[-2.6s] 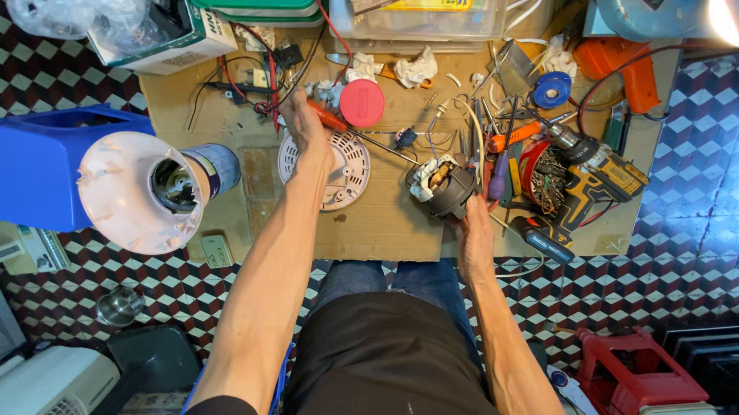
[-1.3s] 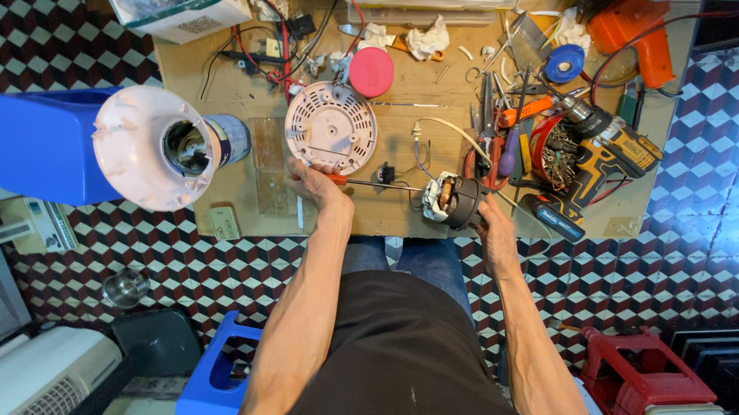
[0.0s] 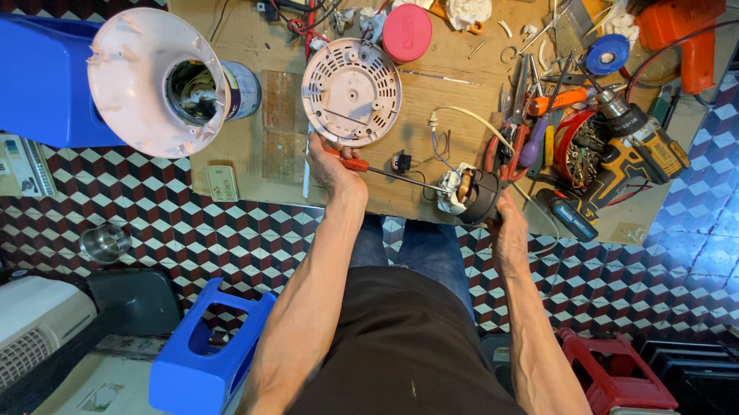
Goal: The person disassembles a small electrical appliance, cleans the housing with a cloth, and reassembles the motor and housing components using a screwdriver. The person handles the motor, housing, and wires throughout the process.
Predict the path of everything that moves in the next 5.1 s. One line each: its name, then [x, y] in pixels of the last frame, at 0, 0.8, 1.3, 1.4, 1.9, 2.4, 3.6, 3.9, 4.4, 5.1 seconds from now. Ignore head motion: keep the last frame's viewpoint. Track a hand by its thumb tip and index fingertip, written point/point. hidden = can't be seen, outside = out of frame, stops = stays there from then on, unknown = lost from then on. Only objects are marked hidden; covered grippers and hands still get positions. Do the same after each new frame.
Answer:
left hand: [309, 133]/[326, 136] [305, 131]/[319, 139] [305, 132]/[321, 135] [306, 131]/[321, 134] [304, 131]/[320, 134] [355, 140]/[350, 137] [423, 177]/[413, 177] [422, 176]/[411, 177] [422, 175]/[416, 174] [421, 174]/[418, 175]

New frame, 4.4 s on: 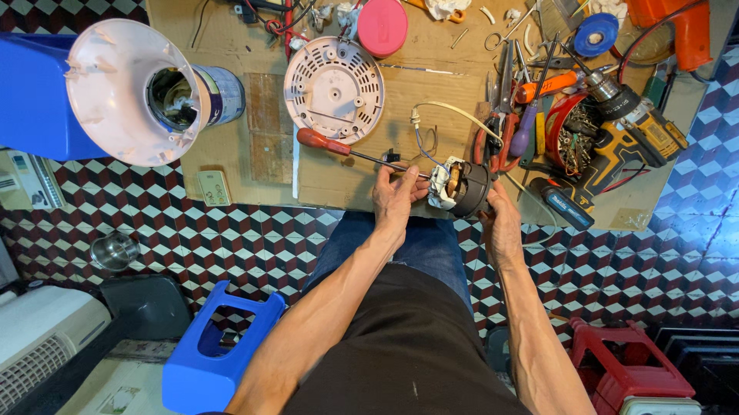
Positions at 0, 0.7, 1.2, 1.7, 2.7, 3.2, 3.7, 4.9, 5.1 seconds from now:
long screwdriver with red handle: [363, 156] [361, 155] [359, 157] [360, 158] [362, 160] [363, 161] [362, 167] [347, 177] [337, 174]
black and white electric motor with wires: [460, 187] [457, 187] [455, 186] [455, 185] [458, 185] [459, 185] [459, 187] [439, 155] [438, 142]
left hand: [414, 168]/[409, 168] [413, 167]/[411, 168] [412, 169]/[411, 169] [414, 170]/[416, 170] [301, 146]/[287, 150] [302, 139]/[304, 145] [293, 141]/[303, 147] [280, 163]/[296, 166] [265, 173]/[284, 175]
right hand: [490, 191]/[487, 173] [490, 194]/[492, 176] [486, 193]/[493, 178] [485, 193]/[496, 180] [488, 193]/[496, 181] [490, 192]/[497, 179] [491, 191]/[482, 180] [464, 134]/[464, 127] [465, 125]/[466, 119]

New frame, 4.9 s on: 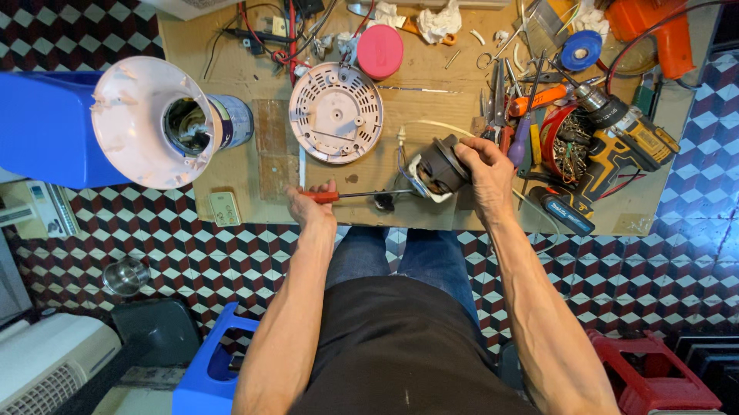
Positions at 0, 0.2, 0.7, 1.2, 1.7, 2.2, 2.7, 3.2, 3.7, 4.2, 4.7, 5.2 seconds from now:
long screwdriver with red handle: [351, 195] [342, 193] [446, 208] [538, 263] [509, 233] [488, 222] [478, 224] [479, 225] [482, 229] [480, 228] [480, 229] [470, 232]
black and white electric motor with wires: [439, 169] [437, 157] [439, 153] [443, 154] [443, 146] [426, 144] [426, 145] [427, 147] [429, 154] [427, 154] [430, 155] [423, 155]
left hand: [286, 184]/[302, 187] [272, 194]/[290, 196] [365, 184]/[389, 189] [445, 179]/[454, 122] [459, 141]/[443, 127] [426, 107]/[434, 129] [426, 109]/[432, 132] [427, 112]/[431, 133] [432, 127]/[428, 134] [427, 127]/[424, 137] [433, 126]/[419, 147] [425, 119]/[409, 120]
right hand: [461, 149]/[461, 142] [462, 140]/[463, 134] [441, 220]/[438, 198] [523, 270]/[507, 259] [498, 270]/[508, 250] [497, 258]/[503, 234] [486, 256]/[489, 235] [487, 255]/[488, 234] [490, 261]/[489, 233] [490, 261]/[488, 236] [490, 264]/[490, 236] [479, 265]/[481, 238]

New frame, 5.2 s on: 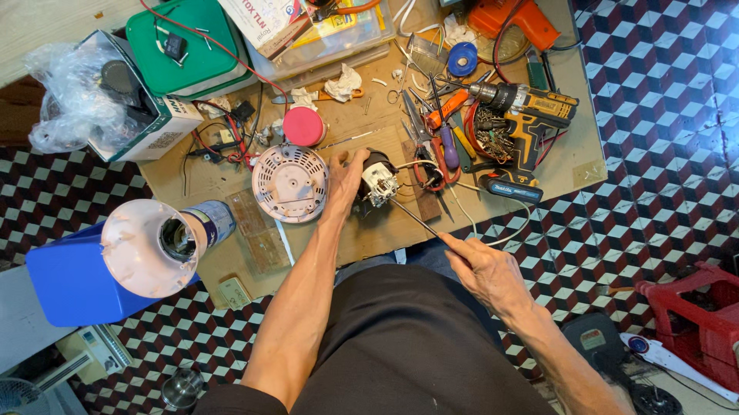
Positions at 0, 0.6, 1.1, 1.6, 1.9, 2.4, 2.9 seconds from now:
black and white electric motor with wires: [375, 181] [376, 184] [377, 187] [378, 188] [377, 193] [374, 198] [374, 198]
left hand: [364, 153]/[357, 157] [377, 149]/[368, 158] [373, 152]/[366, 164] [373, 153]/[364, 163] [374, 153]/[365, 165] [378, 162]/[365, 168] [374, 164]/[367, 169]
right hand: [451, 256]/[443, 232] [441, 266]/[434, 235] [447, 266]/[436, 237] [440, 258]/[434, 237] [449, 258]/[451, 238] [454, 263]/[457, 243] [448, 266]/[451, 246]

